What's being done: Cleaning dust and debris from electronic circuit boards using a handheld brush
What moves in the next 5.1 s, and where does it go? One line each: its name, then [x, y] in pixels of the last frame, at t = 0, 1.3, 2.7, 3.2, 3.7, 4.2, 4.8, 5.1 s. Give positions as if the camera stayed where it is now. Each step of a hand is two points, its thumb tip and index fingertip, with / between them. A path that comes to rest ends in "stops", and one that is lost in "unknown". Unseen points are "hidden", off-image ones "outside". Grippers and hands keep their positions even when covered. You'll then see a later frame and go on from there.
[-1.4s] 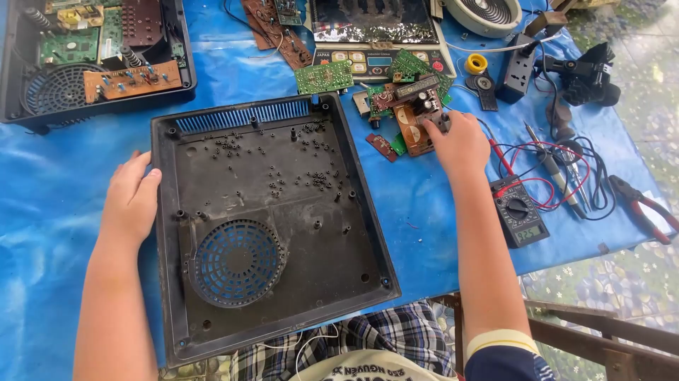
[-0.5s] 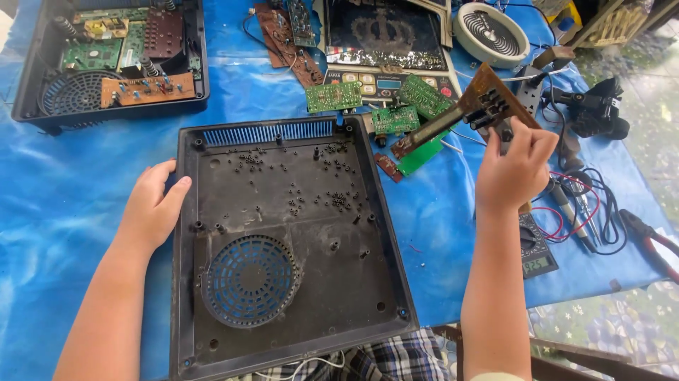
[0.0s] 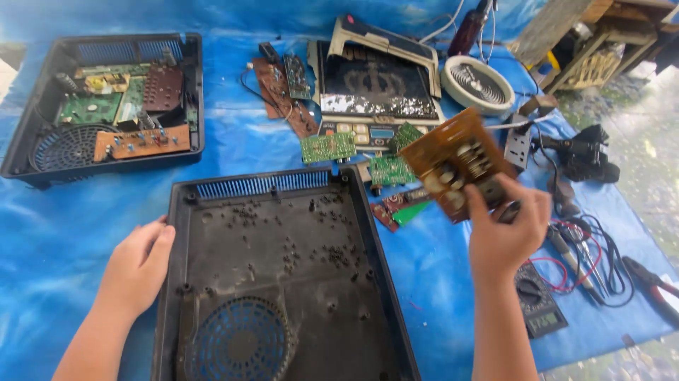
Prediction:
brown circuit board with capacitors: [456, 164] [278, 220] [250, 207] [243, 202] [237, 203] [240, 204] stops
black-handled paintbrush: hidden [387, 234] [279, 263] [262, 252] [310, 215] [324, 208] [314, 219] [334, 199]
left hand: [168, 228]/[181, 237] [243, 178]/[316, 173] [200, 169]/[259, 147] [189, 170]/[253, 148] [175, 174]/[237, 144] [175, 174]/[233, 143] [173, 176]/[255, 151] [175, 175]/[261, 153]
right hand: [474, 187]/[499, 179] [432, 213]/[408, 234] [272, 287]/[278, 288] [268, 272]/[270, 279] [314, 184]/[313, 219] [329, 170]/[328, 212] [309, 193]/[310, 228] [350, 166]/[340, 197]

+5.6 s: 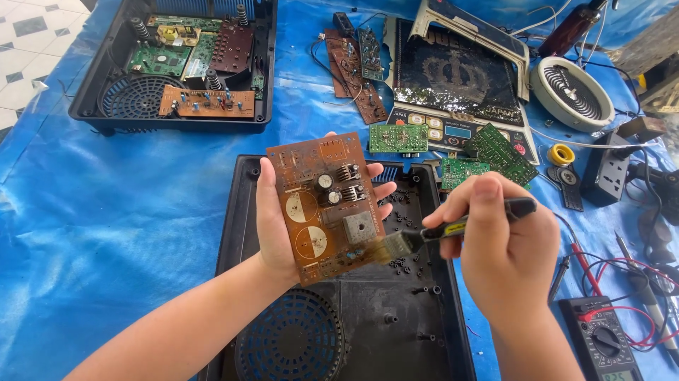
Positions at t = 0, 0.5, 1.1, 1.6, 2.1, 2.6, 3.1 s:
brown circuit board with capacitors: [328, 207] [335, 212] [347, 228] [355, 229] [350, 221] stops
black-handled paintbrush: [448, 230] [473, 204] [484, 211] [469, 224] [457, 200] [462, 196] [450, 195]
left hand: [266, 161]/[360, 149] [274, 161]/[354, 138] [299, 178]/[385, 161] [321, 193]/[384, 165] [323, 183]/[371, 157] [324, 194]/[371, 159] [322, 196]/[366, 154]
right hand: [490, 177]/[447, 221] [532, 161]/[480, 200] [546, 213]/[490, 199] [537, 224]/[472, 222] [492, 196]/[457, 205] [505, 191]/[462, 200] [514, 194]/[462, 206]

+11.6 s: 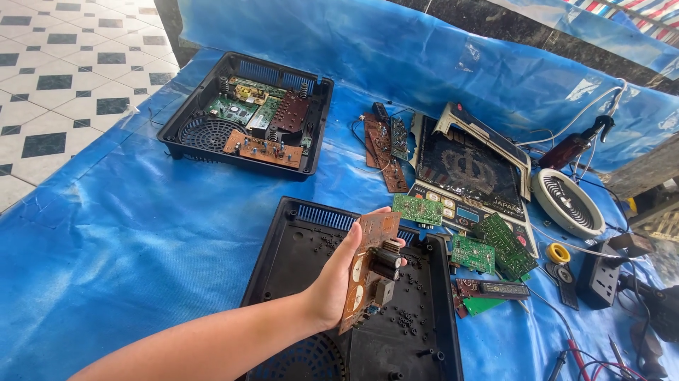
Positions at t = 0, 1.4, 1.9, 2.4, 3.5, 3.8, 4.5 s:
brown circuit board with capacitors: [370, 270] [374, 271] [373, 273] [373, 272] [380, 279] [382, 281] [386, 284]
black-handled paintbrush: hidden hidden hidden hidden [479, 266] [477, 282] [496, 268]
left hand: [357, 224]/[391, 212] [361, 225]/[396, 215] [360, 223]/[397, 216] [358, 224]/[397, 213] [365, 234]/[404, 220] [368, 236]/[404, 222] [379, 253]/[408, 225]

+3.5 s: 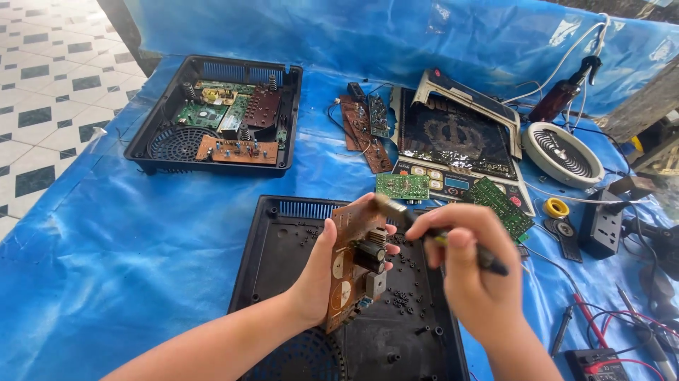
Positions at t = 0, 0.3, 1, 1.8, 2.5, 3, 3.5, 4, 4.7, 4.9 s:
black-handled paintbrush: [440, 235] [437, 252] [461, 234] [470, 246] [465, 253] [461, 256] [458, 268] [458, 272] [453, 271] [451, 269]
left hand: [330, 221]/[376, 200] [334, 222]/[377, 202] [341, 238]/[379, 204] [343, 251]/[377, 211] [338, 252]/[373, 208] [338, 250]/[372, 206] [311, 219]/[361, 193] [308, 211]/[368, 193] [317, 213]/[378, 197] [323, 212]/[384, 204]
right hand: [455, 233]/[428, 224] [477, 230]/[437, 231] [502, 196]/[469, 205] [487, 241]/[451, 240] [505, 242]/[458, 255] [511, 241]/[459, 246] [508, 259]/[451, 253] [517, 261]/[453, 250] [477, 247]/[434, 267] [447, 247]/[431, 280]

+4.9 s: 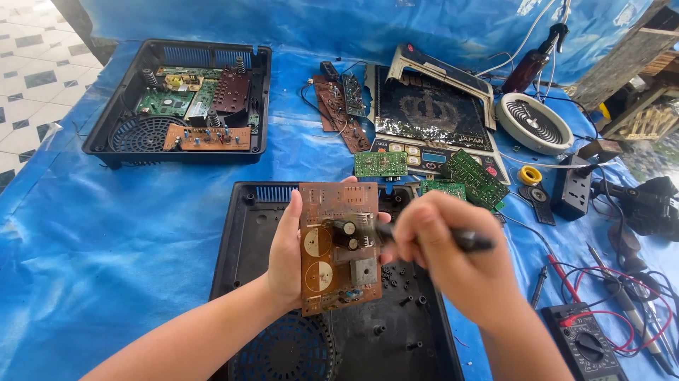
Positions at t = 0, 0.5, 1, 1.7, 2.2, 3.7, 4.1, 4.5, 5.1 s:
brown circuit board with capacitors: [339, 248] [334, 240] [336, 239] [335, 238] [336, 240] [328, 234] stops
black-handled paintbrush: [424, 235] [448, 209] [454, 218] [434, 212] [426, 220] [423, 243] [417, 258] [420, 257] [420, 252]
left hand: [296, 190]/[359, 180] [287, 188]/[350, 174] [288, 186]/[350, 172] [286, 186]/[348, 172] [292, 190]/[349, 174] [311, 261]/[323, 192] [323, 270]/[317, 192] [329, 268]/[321, 192] [317, 253]/[314, 188]
right hand: [418, 214]/[405, 248] [472, 194]/[436, 204] [481, 178]/[440, 211] [449, 159]/[424, 199] [456, 188]/[424, 218] [483, 255]/[432, 252] [456, 301]/[417, 277] [458, 302]/[420, 277] [446, 289]/[416, 270]

